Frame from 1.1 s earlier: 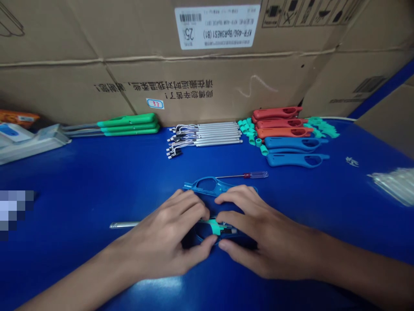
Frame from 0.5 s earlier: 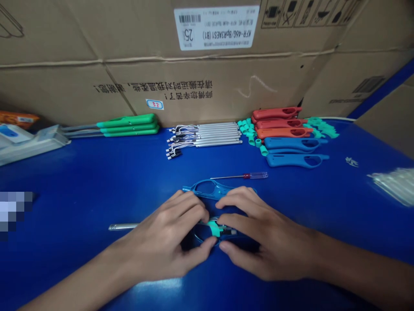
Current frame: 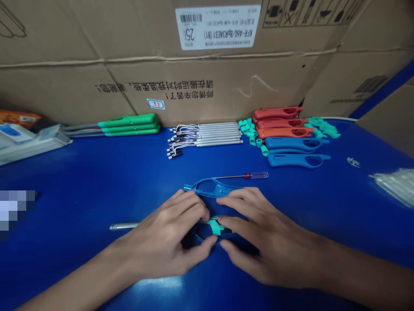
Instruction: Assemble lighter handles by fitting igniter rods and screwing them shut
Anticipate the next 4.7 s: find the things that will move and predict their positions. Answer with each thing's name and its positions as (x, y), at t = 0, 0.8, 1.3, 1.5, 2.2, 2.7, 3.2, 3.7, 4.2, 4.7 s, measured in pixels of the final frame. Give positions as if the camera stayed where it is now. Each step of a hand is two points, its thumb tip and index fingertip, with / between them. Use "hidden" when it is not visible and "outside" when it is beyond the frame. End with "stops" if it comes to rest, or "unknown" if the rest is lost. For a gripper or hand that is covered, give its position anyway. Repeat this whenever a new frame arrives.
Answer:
red-handled screwdriver: (244, 176) (244, 176) (244, 176) (241, 176) (246, 213) (239, 210) (239, 212) (237, 213) stops
left hand: (211, 233)/(208, 227) (210, 232)/(216, 223) (211, 233)/(215, 222) (210, 233)/(216, 222) (208, 232)/(214, 221) (208, 231)/(214, 220) (208, 233)/(213, 222) (209, 233)/(212, 226) (209, 232)/(213, 222) (209, 233)/(216, 223)
right hand: (226, 239)/(219, 227) (226, 239)/(223, 227) (246, 208)/(239, 201) (248, 181)/(238, 176) (251, 204)/(264, 217) (242, 207)/(261, 220) (241, 209)/(260, 222) (240, 209)/(258, 222) (241, 209)/(260, 224) (240, 211)/(253, 227)

